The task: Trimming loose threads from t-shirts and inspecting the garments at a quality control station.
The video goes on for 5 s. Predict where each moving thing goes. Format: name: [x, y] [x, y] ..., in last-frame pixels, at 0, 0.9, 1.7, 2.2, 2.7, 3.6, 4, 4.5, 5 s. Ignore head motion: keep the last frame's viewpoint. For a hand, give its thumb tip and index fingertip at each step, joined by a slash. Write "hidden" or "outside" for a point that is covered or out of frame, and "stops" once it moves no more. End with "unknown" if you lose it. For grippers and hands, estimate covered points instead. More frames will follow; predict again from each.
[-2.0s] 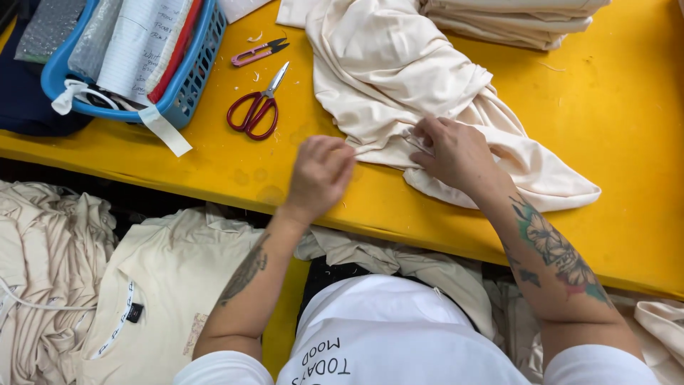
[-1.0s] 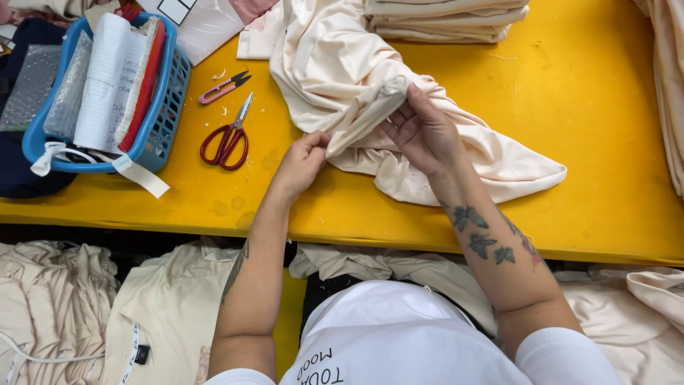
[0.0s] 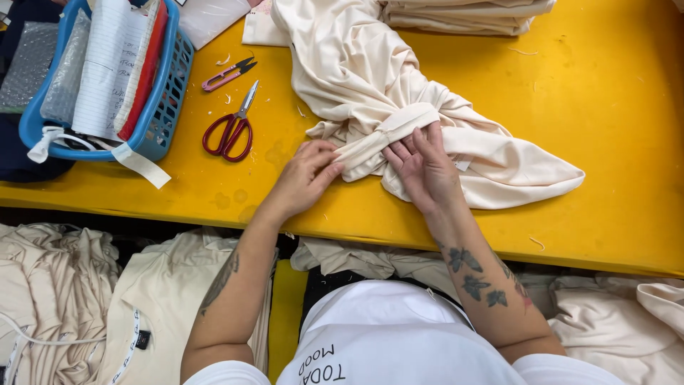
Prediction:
red-handled scissors: [235, 122] [323, 169] [341, 171] [342, 172] [343, 171] [345, 169] [341, 170] [346, 164] [347, 168]
left hand: [338, 165]/[338, 160] [309, 199]/[310, 166] [321, 195]/[329, 160] [321, 193]/[331, 161] [322, 195]/[331, 162] [324, 193]/[335, 158] [321, 195]/[331, 162] [325, 190]/[334, 153] [333, 192]/[337, 161]
right hand: [415, 127]/[430, 102] [403, 144]/[403, 139] [403, 148]/[400, 142] [401, 148]/[399, 144] [392, 152]/[402, 135] [376, 162]/[384, 150] [380, 156]/[387, 142] [384, 154]/[391, 139] [383, 153]/[390, 136]

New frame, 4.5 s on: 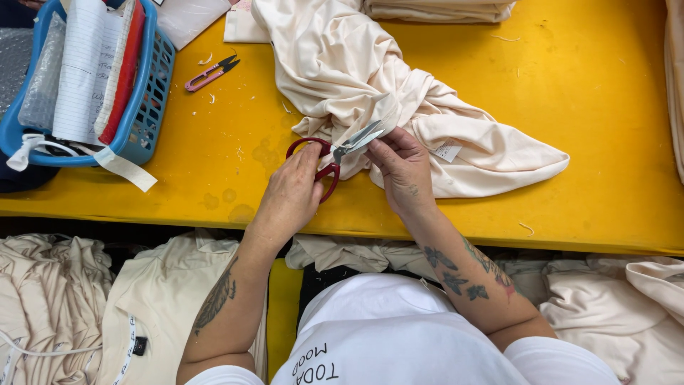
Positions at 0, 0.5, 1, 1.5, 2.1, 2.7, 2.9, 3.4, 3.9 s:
cream t-shirt with pink print: [390, 102] [389, 102] [387, 102] [388, 102] [389, 103] [394, 106] [424, 107] [457, 113] [460, 115]
red-handled scissors: [333, 155] [334, 159] [323, 163] [337, 161] [338, 160] [225, 142] [214, 138] [220, 148] [220, 148]
left hand: [314, 182]/[320, 144] [321, 184]/[324, 153] [309, 189]/[310, 152] [318, 186]/[324, 150] [319, 185]/[327, 153] [224, 154]/[210, 142] [249, 136]/[240, 122] [342, 74]/[335, 42] [371, 64]/[365, 58]
right hand: [370, 143]/[376, 127] [369, 142]/[375, 125] [396, 124]/[396, 112] [395, 130]/[398, 120] [380, 136]/[386, 123] [479, 127]/[481, 122] [602, 107]/[584, 99] [471, 134]/[495, 101] [595, 38]/[616, 10]

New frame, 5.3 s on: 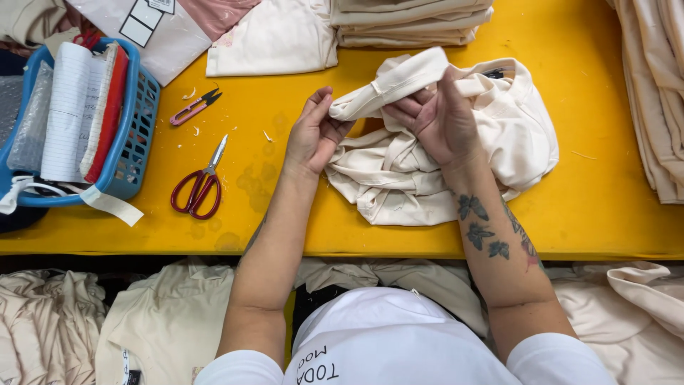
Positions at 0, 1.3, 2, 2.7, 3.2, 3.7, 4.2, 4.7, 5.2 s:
red-handled scissors: [204, 179] [277, 150] [344, 132] [347, 132] [332, 127] [342, 142] stops
left hand: [328, 98]/[327, 92] [290, 178]/[275, 160] [336, 160]/[332, 127] [337, 164]/[337, 135] [331, 155]/[325, 126] [332, 170]/[328, 140] [331, 163]/[327, 132] [327, 167]/[329, 139] [326, 168]/[327, 140]
right hand: [452, 71]/[417, 59] [386, 105]/[389, 89] [375, 113]/[374, 95] [373, 115]/[374, 96] [371, 114]/[376, 83] [389, 98]/[387, 93] [381, 108]/[384, 91] [377, 112]/[381, 96] [384, 105]/[381, 93]

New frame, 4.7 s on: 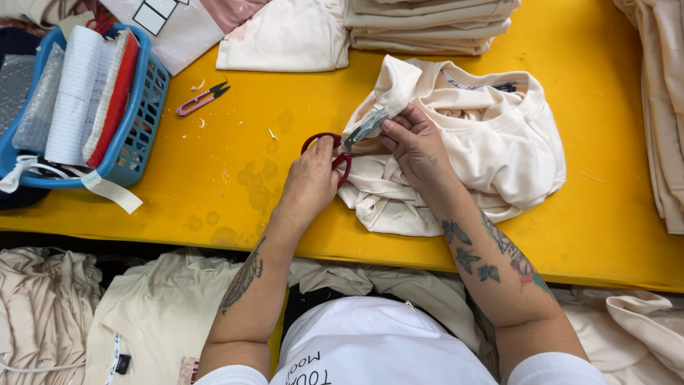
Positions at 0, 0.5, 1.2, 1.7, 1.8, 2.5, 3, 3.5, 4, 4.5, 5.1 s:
red-handled scissors: [344, 145] [342, 144] [348, 137] [333, 123] [348, 121] [358, 128] [350, 139] [353, 138] [346, 138] [349, 139] [329, 126]
left hand: [328, 172]/[333, 144] [327, 173]/[330, 145] [333, 166]/[335, 140] [352, 141]/[344, 121] [359, 135]/[351, 115] [353, 147]/[351, 123] [341, 166]/[341, 142] [338, 163]/[340, 136] [336, 162]/[338, 134] [335, 164]/[337, 137] [323, 152]/[318, 135]
right hand: [383, 121]/[388, 105] [391, 114]/[388, 102] [408, 106]/[403, 98] [416, 101]/[411, 92] [424, 98]/[414, 93] [397, 110]/[400, 99] [388, 118]/[390, 105] [387, 116]/[388, 104] [402, 104]/[400, 95] [400, 107]/[400, 101] [420, 96]/[410, 93]

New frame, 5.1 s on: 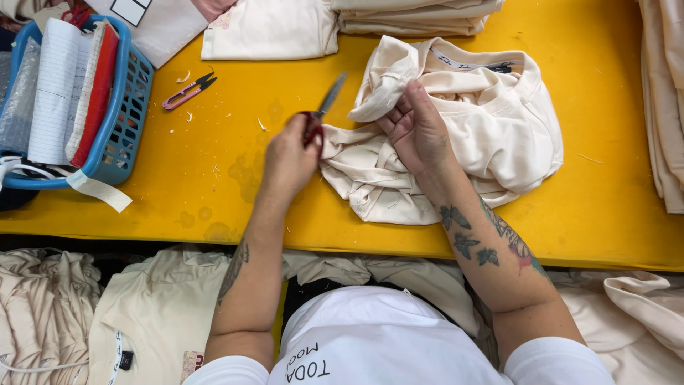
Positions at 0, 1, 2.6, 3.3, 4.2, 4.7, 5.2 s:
cream t-shirt with pink print: [451, 130] [428, 131] [373, 181] [356, 212] [353, 215] [344, 215] [351, 215]
red-handled scissors: [318, 118] [239, 144] stops
left hand: [315, 144]/[309, 127] [308, 71]/[305, 64] outside [301, 137]/[316, 117] [301, 98]/[299, 95] [292, 99]/[292, 100] [361, 132]/[359, 120]
right hand: [411, 82]/[400, 80] [372, 203]/[368, 190] unknown

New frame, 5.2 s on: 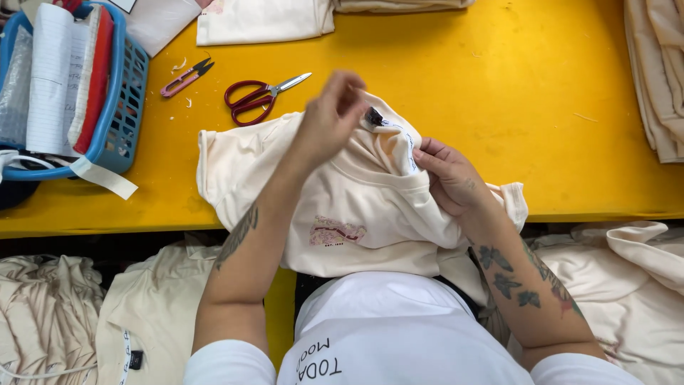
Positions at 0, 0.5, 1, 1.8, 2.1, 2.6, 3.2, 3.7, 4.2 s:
pink thread snips: [187, 77] [187, 77] [187, 77] [187, 77] [187, 77] [191, 65] [376, 156] [386, 159] [386, 157]
left hand: [365, 105]/[362, 92] [390, 162]/[393, 158] [384, 163]/[384, 164] [386, 167]/[385, 167] [284, 101]/[287, 90] [196, 73]/[187, 76] [377, 170]/[378, 149] [387, 172]/[384, 155] [385, 169]/[385, 153]
right hand: [414, 156]/[411, 150] [400, 156]/[400, 154] [395, 157]/[397, 155] [393, 159]/[395, 159] [395, 160]/[389, 162] [398, 164]/[390, 162] [403, 162]/[397, 156] stops

